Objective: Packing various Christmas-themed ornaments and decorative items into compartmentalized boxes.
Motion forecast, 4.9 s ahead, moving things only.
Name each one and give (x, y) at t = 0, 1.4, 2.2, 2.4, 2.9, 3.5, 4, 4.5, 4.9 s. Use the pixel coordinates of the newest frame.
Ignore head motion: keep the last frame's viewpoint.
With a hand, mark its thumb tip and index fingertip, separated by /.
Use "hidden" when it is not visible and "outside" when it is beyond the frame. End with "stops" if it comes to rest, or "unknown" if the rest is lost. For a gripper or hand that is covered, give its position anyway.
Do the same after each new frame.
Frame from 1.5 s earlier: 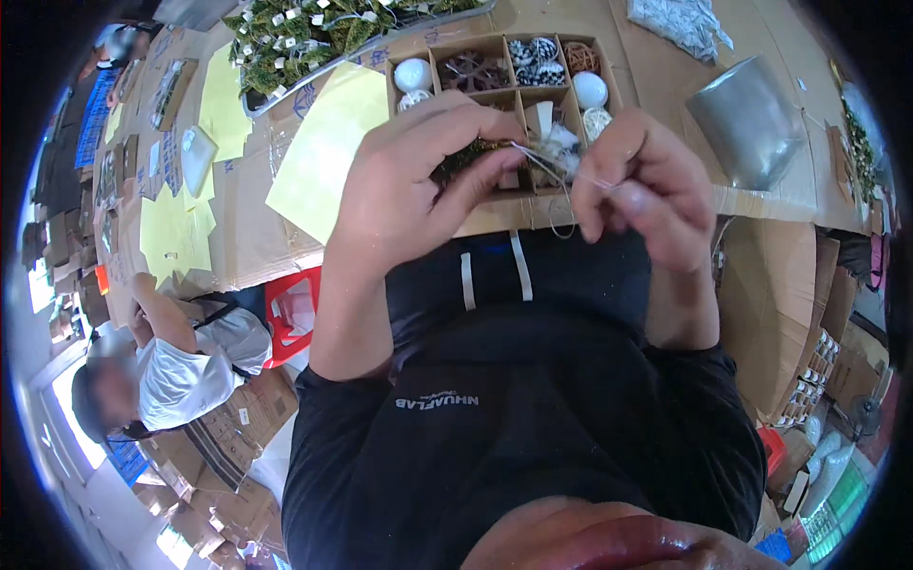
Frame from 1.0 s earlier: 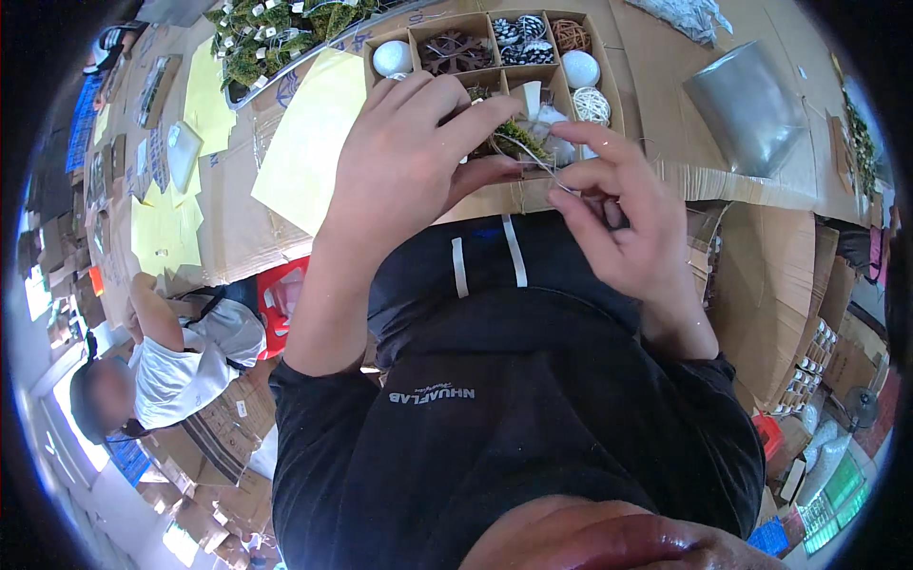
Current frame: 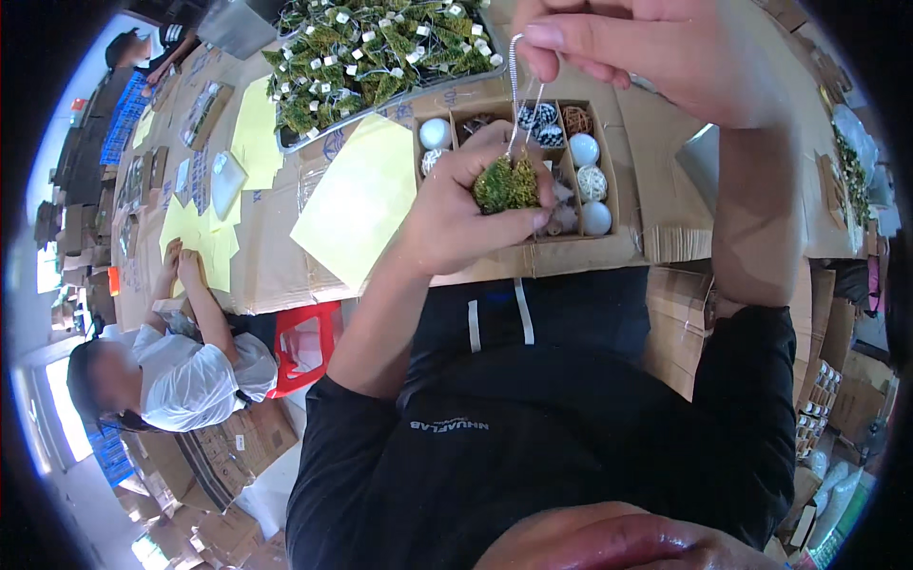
pair of miniature green trees: (506, 187) (491, 246) hidden hidden hidden hidden hidden hidden (483, 199)
small white desiccant packet: hidden hidden hidden hidden (674, 79) (556, 80) (512, 186) hidden hidden
left hand: (544, 214)/(543, 184) (504, 221)/(538, 196) (466, 255)/(526, 196) (471, 269)/(523, 193) (492, 264)/(515, 184) (513, 268)/(503, 180) (512, 253)/(497, 178) (504, 256)/(504, 176) (500, 255)/(513, 195)
right hand: (516, 27)/outside (517, 236)/(493, 267) (500, 215)/(473, 237) (542, 227)/(499, 246) (675, 83)/(676, 77) (589, 73)/(577, 64) (532, 200)/(521, 188) (535, 238)/(534, 215) (709, 175)/(720, 174)

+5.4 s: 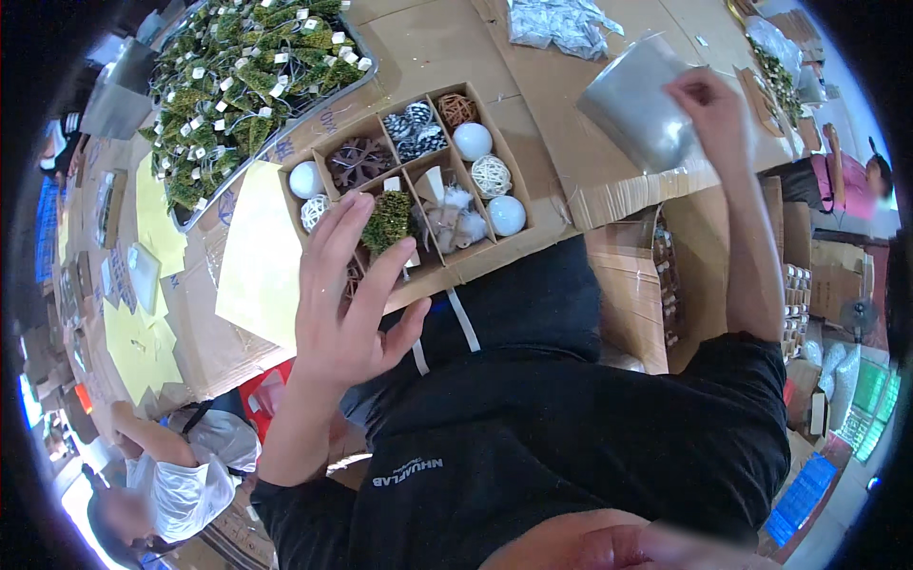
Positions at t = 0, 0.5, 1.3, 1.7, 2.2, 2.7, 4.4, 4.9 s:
divided cardboard ornament box with white balls: (408, 197) (408, 197) (394, 200) (408, 220) (314, 221) (136, 296) (87, 363) hidden
pair of miniature green trees: (388, 221) (388, 221) (388, 221) (403, 234) (309, 257) hidden hidden hidden
clear plastic box lid: (642, 104) (427, 151) (389, 204) (405, 221) (314, 221) (136, 296) (87, 363) hidden
miniature green tree ornament: hidden hidden hidden hidden hidden hidden (124, 165) (124, 207)
miniature green tree ornament: hidden hidden hidden hidden hidden hidden (229, 173) (221, 233)
left hand: (411, 289)/(406, 240) (298, 234)/(281, 158) (314, 258)/(286, 241) (297, 255)/(298, 235) (197, 303)/(208, 285) (152, 310)/(161, 300) unknown
right hand: (675, 91)/(679, 86) (605, 102)/(593, 79) (484, 155)/(490, 121) (476, 169)/(487, 121) (553, 119)/(552, 96) (573, 127)/(580, 99) (558, 148)/(551, 124) (451, 177)/(434, 144)

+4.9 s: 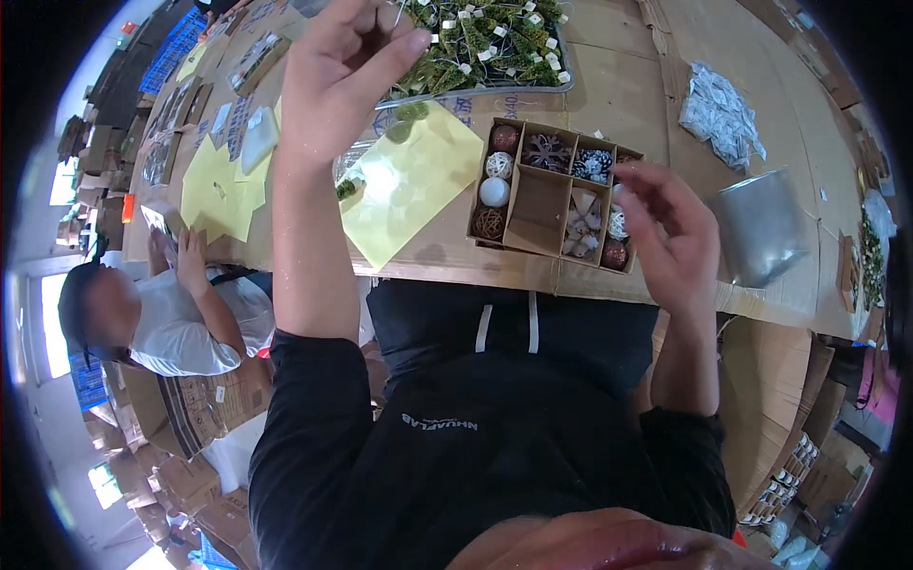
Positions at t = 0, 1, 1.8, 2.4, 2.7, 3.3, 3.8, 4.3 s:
miniature green tree ornament: (378, 43) (324, 93) (377, 119) (387, 138) (437, 180) (421, 244) (429, 254) (447, 276)
miniature green tree ornament: hidden (427, 161) (454, 199) (461, 208) (464, 212) (464, 212) (464, 212) (456, 246)
miniature green tree ornament: (399, 131) (469, 113) stops
left hand: (411, 35)/outside (272, 118)/(240, 59) (242, 252)/(191, 67) (229, 182)/(304, 43) (353, 181)/(373, 94) (456, 284)/(464, 260) (425, 249)/(429, 244) (434, 222)/(444, 211)
right hand: (623, 198)/(620, 169) (533, 87)/(539, 80) (437, 165)/(425, 91) (450, 203)/(451, 152) (506, 178)/(501, 125) (649, 171)/(648, 143) (643, 186)/(641, 162) (510, 230)/(505, 178)

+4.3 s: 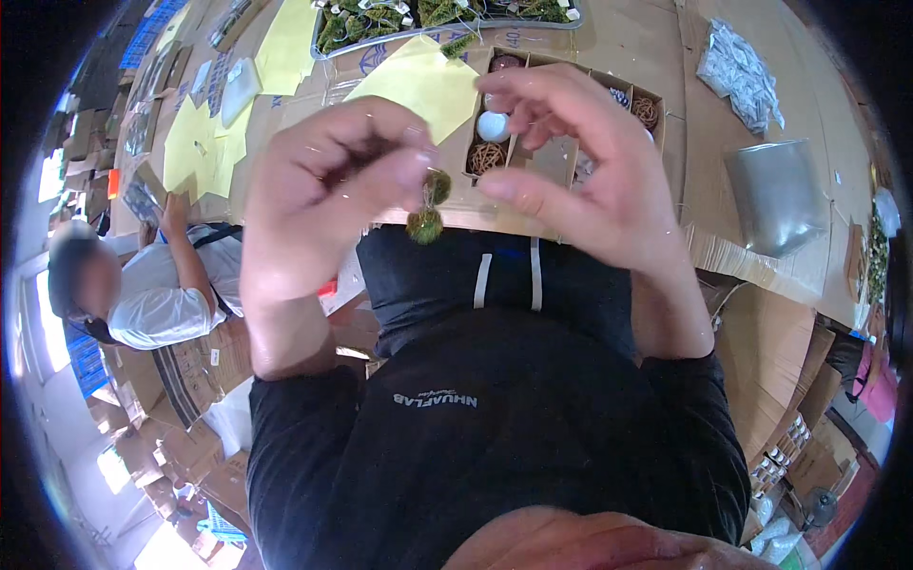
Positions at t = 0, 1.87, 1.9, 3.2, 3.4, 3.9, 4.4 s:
miniature green tree ornament: (424, 224) (567, 141) (554, 134) (545, 137) stops
miniature green tree ornament: (435, 187) (569, 156) (562, 154) (555, 152) stops
miniature green tree ornament: (325, 135) (325, 135) (325, 135) (325, 135) (328, 114) (338, 61) (475, 17)
miniature green tree ornament: (543, 85) (543, 85) (543, 85) (542, 89) (599, 98) (650, 109) (544, 84)
left hand: (406, 159)/(420, 145) (560, 162)/(558, 74) (548, 152)/(546, 65) (505, 144)/(485, 126) (368, 110)/(349, 89) (323, 76)/(321, 75) (446, 36)/(454, 54)
right hand: (503, 167)/(495, 106) (587, 128)/(583, 122) (591, 122)/(585, 115) (549, 130)/(539, 122) (661, 131)/(633, 132) (746, 133)/(697, 83) (556, 67)/(550, 41)

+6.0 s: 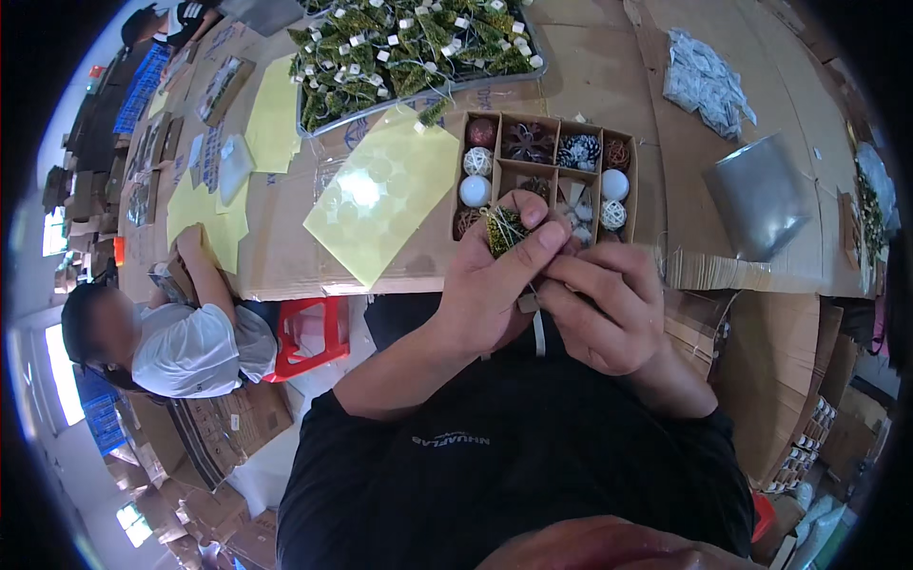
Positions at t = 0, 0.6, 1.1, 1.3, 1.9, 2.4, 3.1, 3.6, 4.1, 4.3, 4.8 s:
miniature green tree ornament: (499, 231) (532, 318) (529, 274) (528, 257) (524, 214) (513, 197) (506, 181) (500, 201) stops
miniature green tree ornament: (512, 228) hidden hidden hidden (539, 211) (534, 199) (530, 184) (520, 201) stops
small white desiccant packet: hidden hidden hidden hidden hidden hidden hidden hidden (703, 89) (639, 139) (639, 179)
left hand: (537, 233)/(532, 221) (548, 283)/(589, 245) (504, 250)/(559, 180) (507, 257)/(562, 188) (520, 284)/(551, 175) (464, 201)/(463, 142) (439, 202)/(431, 173) (378, 197)/(352, 180) (313, 213)/(318, 199) (270, 171)/(278, 155) (284, 316)/(286, 332)
right hand: (562, 308)/(548, 284) (547, 306)/(529, 335) (528, 210)/(523, 238) (531, 216)/(525, 243) (653, 193)/(638, 187) (625, 202)/(633, 216) (625, 183)/(627, 193) (675, 78)/(687, 81) (688, 72)/(688, 77) (653, 140)/(655, 144) (642, 177)/(644, 180)

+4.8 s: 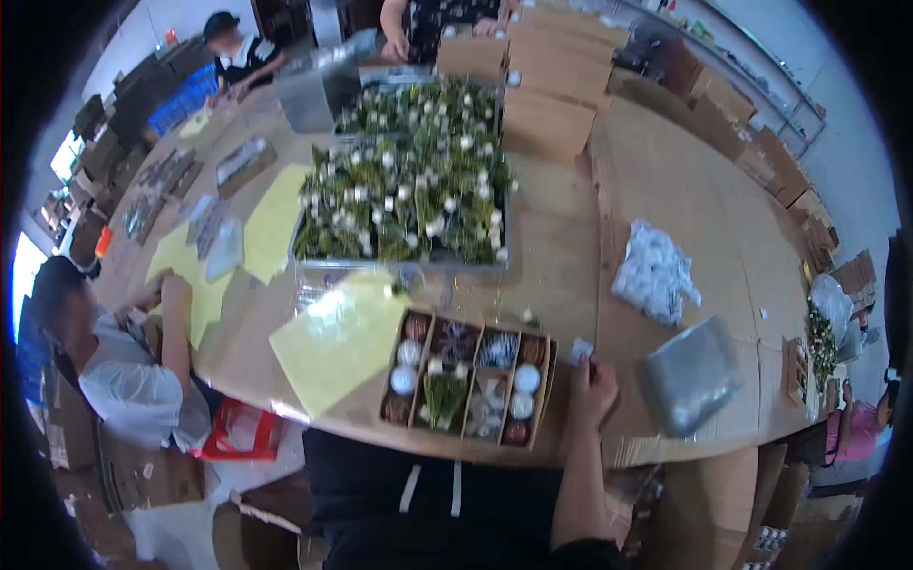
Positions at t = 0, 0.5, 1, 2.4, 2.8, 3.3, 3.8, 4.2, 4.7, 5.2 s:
divided cardboard ornament box with red and white balls: (468, 379) (468, 379) (468, 379) (459, 348) (297, 288) (257, 262) stops
miniature green tree ornament: (437, 388) (437, 388) (437, 388) (425, 353) (271, 306) (256, 269) stops
miniature green tree ornament: (454, 392) (454, 392) (454, 392) (445, 357) (284, 301) (266, 271) stops
miniature green tree ornament: (399, 286) (399, 286) (399, 286) (399, 286) (399, 286) (399, 286) (422, 271) (416, 252) (480, 402) (456, 456)
small white desiccant packet: (581, 351) (566, 358) (474, 369) hidden hidden hidden hidden hidden hidden hidden
left hand: (235, 389)/(232, 402) (394, 354)/(398, 331) (445, 387)/(457, 367) (368, 356)/(369, 359) (238, 332)/(249, 331) (302, 297)/(305, 293) (414, 281)/(418, 259) (419, 253)/(413, 245) (480, 406)/(502, 360) (463, 463)/(494, 402)
right hand: (583, 349)/(585, 352) (585, 369)/(586, 355) (496, 389)/(480, 377) (620, 370)/(639, 350) (620, 377)/(631, 362) (614, 377)/(626, 362) (607, 377)/(618, 364) (603, 376)/(615, 364) (578, 400)/(570, 386) (477, 420)/(469, 410)

